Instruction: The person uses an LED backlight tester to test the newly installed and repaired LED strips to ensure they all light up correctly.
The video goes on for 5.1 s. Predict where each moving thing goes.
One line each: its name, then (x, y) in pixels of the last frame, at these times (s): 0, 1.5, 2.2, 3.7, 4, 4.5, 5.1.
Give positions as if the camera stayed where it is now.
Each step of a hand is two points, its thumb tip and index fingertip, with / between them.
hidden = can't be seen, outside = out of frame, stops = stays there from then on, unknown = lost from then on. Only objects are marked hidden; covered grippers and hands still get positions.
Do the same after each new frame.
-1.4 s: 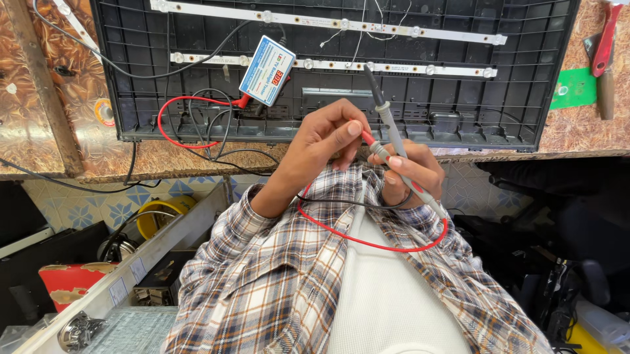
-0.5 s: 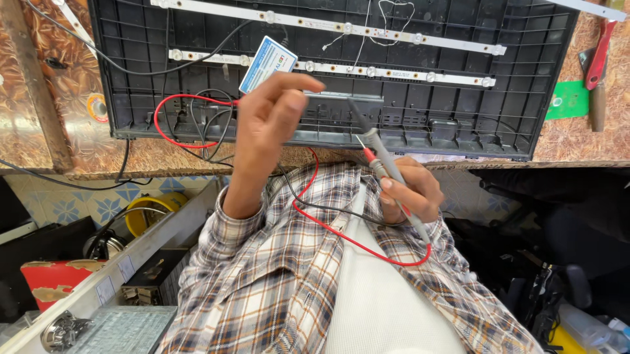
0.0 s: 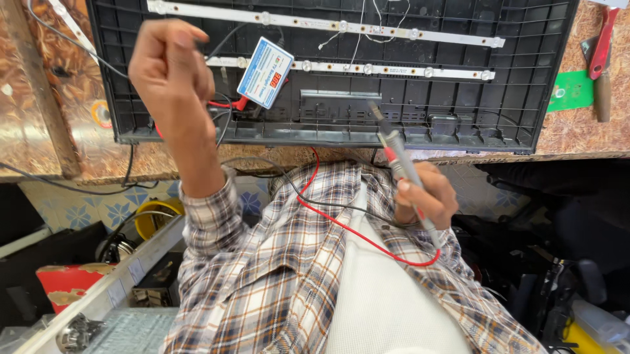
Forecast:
grey test probe with red tip and lead: (400, 174) (373, 150) outside (339, 0) stops
grey test probe with black tip and lead: (405, 162) (405, 125) (412, 71) (394, 65) (394, 66) (395, 66) (411, 67)
left hand: (182, 30)/(198, 45) (374, 136)/(379, 127) outside (355, 15)/(353, 10) stops
right hand: (398, 182)/(403, 186) (377, 152)/(396, 152) (405, 59)/(403, 60) (387, 57)/(387, 56) (386, 58)/(387, 56) (387, 57)/(387, 57) (406, 54)/(405, 55)

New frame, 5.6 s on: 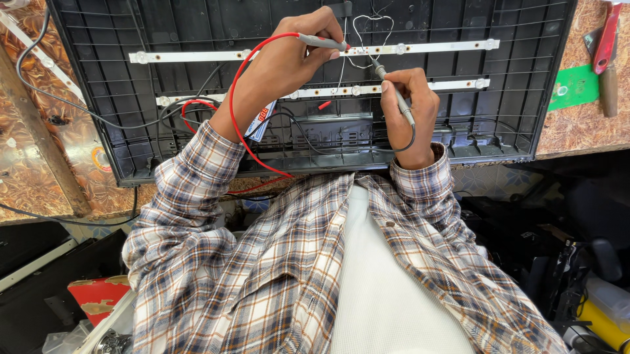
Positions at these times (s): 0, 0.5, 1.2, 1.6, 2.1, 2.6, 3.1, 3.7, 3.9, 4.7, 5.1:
grey test probe with red tip and lead: (323, 41) (322, 43) (322, 43) (322, 45) (323, 46) (323, 48) (322, 48) (326, 52) (332, 70) (347, 84) (347, 87)
grey test probe with black tip and lead: (395, 92) (395, 91) (396, 93) (396, 93) (413, 83) (402, 37) (392, 39) (391, 40) (390, 50) (389, 65) (392, 69)
left hand: (337, 48)/(336, 48) (335, 49)/(335, 49) (335, 51)/(336, 51) (337, 54)/(336, 53) (337, 54)/(336, 53) (334, 57)/(335, 53) (334, 55)/(335, 52) (340, 59)/(337, 52) (341, 69)/(340, 60) (341, 86)/(351, 71) (342, 87)/(350, 71)
right hand: (387, 82)/(386, 82) (384, 80)/(384, 79) (387, 83)/(386, 83) (389, 82)/(387, 84) (395, 76)/(405, 65) (379, 30)/(384, 43) (369, 34)/(378, 46) (367, 34)/(377, 46) (370, 43)/(377, 50) (373, 56)/(376, 48) (374, 60)/(377, 55)

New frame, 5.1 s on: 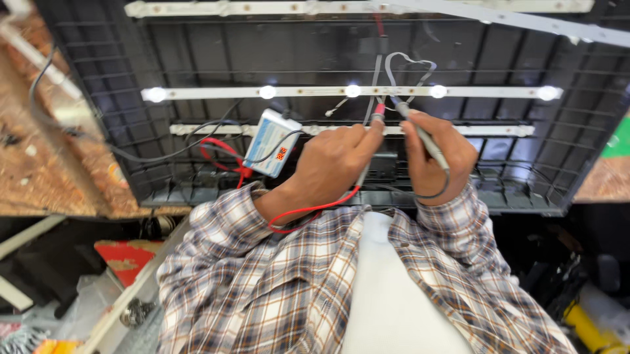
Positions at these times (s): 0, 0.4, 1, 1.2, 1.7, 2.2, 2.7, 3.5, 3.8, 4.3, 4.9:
grey test probe with red tip and lead: (371, 143) (369, 141) (355, 167) (333, 162) (320, 149) (315, 129) (330, 111) (339, 103) (338, 98) (337, 95) (332, 94)
grey test probe with black tip and lead: (423, 137) (423, 134) (557, 131) (522, 62) (499, 59) (486, 76) (453, 86) (437, 66) (423, 58) (424, 56) (415, 57)
long white LED strip with blue tab: (507, 18) (507, 18) (507, 18) (497, 23) (467, 34) (448, 69) (433, 88) stops
left hand: (366, 141)/(376, 126) (362, 139)/(374, 123) (369, 147)/(376, 141) (355, 143)/(352, 140) (342, 137)/(340, 132) (337, 121)/(336, 116) (352, 104)/(351, 100) (359, 97)/(358, 94) (354, 93)/(353, 89) (352, 90)/(355, 84) (347, 87)/(349, 80)
right hand: (405, 123)/(409, 118) (404, 122)/(412, 118) (530, 128)/(522, 109) (492, 42)/(542, 25) (495, 36)/(482, 35) (464, 56)/(473, 12) (428, 83)/(434, 73) (408, 71)/(415, 58) (392, 63)/(402, 56) (394, 61)/(403, 51) (388, 62)/(396, 54)

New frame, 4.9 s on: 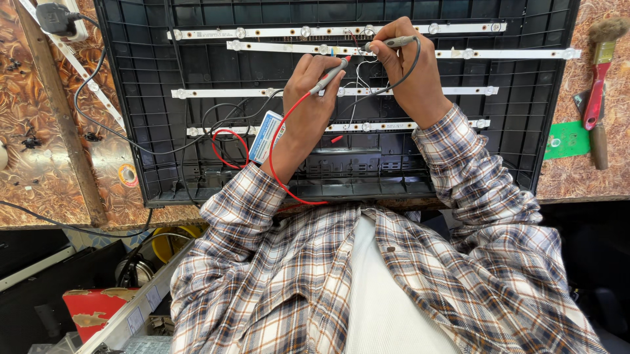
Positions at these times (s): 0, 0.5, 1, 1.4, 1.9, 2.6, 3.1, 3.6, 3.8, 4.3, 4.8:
grey test probe with red tip and lead: (330, 77) (333, 76) (336, 80) (338, 82) (341, 87) (344, 88) (348, 87) (349, 87) (347, 85) (319, 67) (327, 69)
grey test probe with black tip and lead: (392, 42) (390, 42) (392, 45) (391, 49) (391, 53) (412, 47) (410, 48) (409, 49) (410, 49) (421, 71) (404, 71)
left hand: (342, 71)/(343, 64) (343, 72)/(343, 65) (346, 75)/(347, 65) (349, 77)/(349, 69) (350, 80)/(352, 72) (355, 81)/(357, 72) (360, 81)/(362, 74) (360, 80)/(362, 71) (360, 79)/(360, 72) (340, 60)/(336, 57) (345, 64)/(341, 61)
right hand: (372, 42)/(377, 45) (371, 43)/(376, 45) (373, 43)/(377, 45) (372, 45)/(377, 49) (376, 50)/(378, 54) (397, 40)/(399, 50) (394, 40)/(396, 51) (393, 41)/(394, 52) (393, 40)/(395, 51) (407, 63)/(404, 64) (389, 64)/(387, 66)

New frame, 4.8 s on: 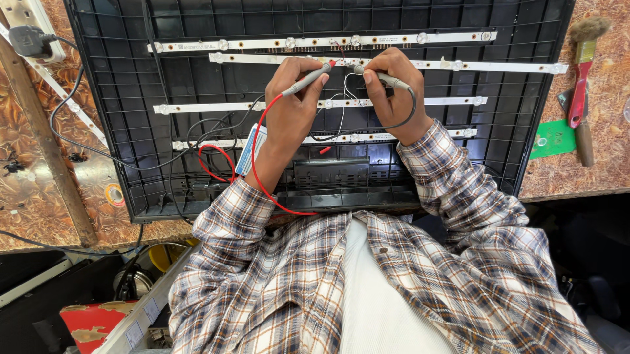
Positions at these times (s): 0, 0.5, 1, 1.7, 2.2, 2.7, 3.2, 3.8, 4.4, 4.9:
grey test probe with red tip and lead: (308, 79) (309, 80) (311, 81) (320, 88) (322, 87) (325, 88) (329, 87) (330, 87) (331, 85) (325, 77)
grey test probe with black tip and lead: (384, 78) (378, 75) (376, 74) (399, 61) (394, 62) (391, 63) (389, 64) (387, 63) (388, 62) (395, 68)
left hand: (325, 73)/(321, 70) (326, 74)/(323, 72) (327, 75)/(325, 73) (337, 83)/(335, 84) (339, 82)/(338, 81) (340, 81)/(338, 78) (343, 80)/(341, 77) (344, 81)/(342, 78) (343, 80)/(343, 76) (343, 70)/(341, 69)
right hand: (369, 72)/(367, 73) (363, 70)/(362, 73) (360, 70)/(360, 72) (387, 52)/(387, 60) (377, 56)/(376, 61) (376, 56)/(375, 62) (375, 55)/(375, 63) (374, 56)/(373, 63) (374, 56)/(372, 59) (380, 61)/(379, 68)

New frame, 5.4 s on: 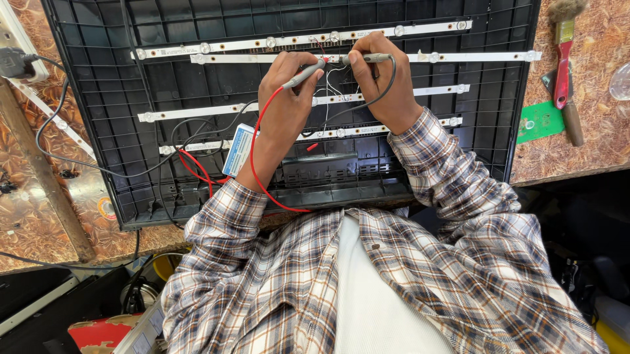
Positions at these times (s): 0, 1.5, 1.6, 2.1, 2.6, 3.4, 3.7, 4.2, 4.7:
grey test probe with red tip and lead: (304, 74) (318, 80) (319, 81) (318, 81) (318, 69) (319, 64) stops
grey test probe with black tip and lead: (369, 58) (365, 82) (366, 85) (366, 81) (365, 83) (366, 83) (369, 83) (375, 79) (376, 71)
left hand: (321, 67)/(320, 66) (327, 73)/(329, 61) (327, 73)/(330, 60) (324, 73)/(328, 57) (328, 62)/(332, 49) (329, 56)/(334, 43) stops
right hand: (353, 52)/(354, 61) (348, 75)/(346, 70) (350, 78)/(347, 73) (351, 73)/(349, 71) (352, 75)/(349, 74) (354, 75)/(350, 73) (353, 72)/(351, 70) (359, 68)/(356, 66) (360, 60)/(354, 57)

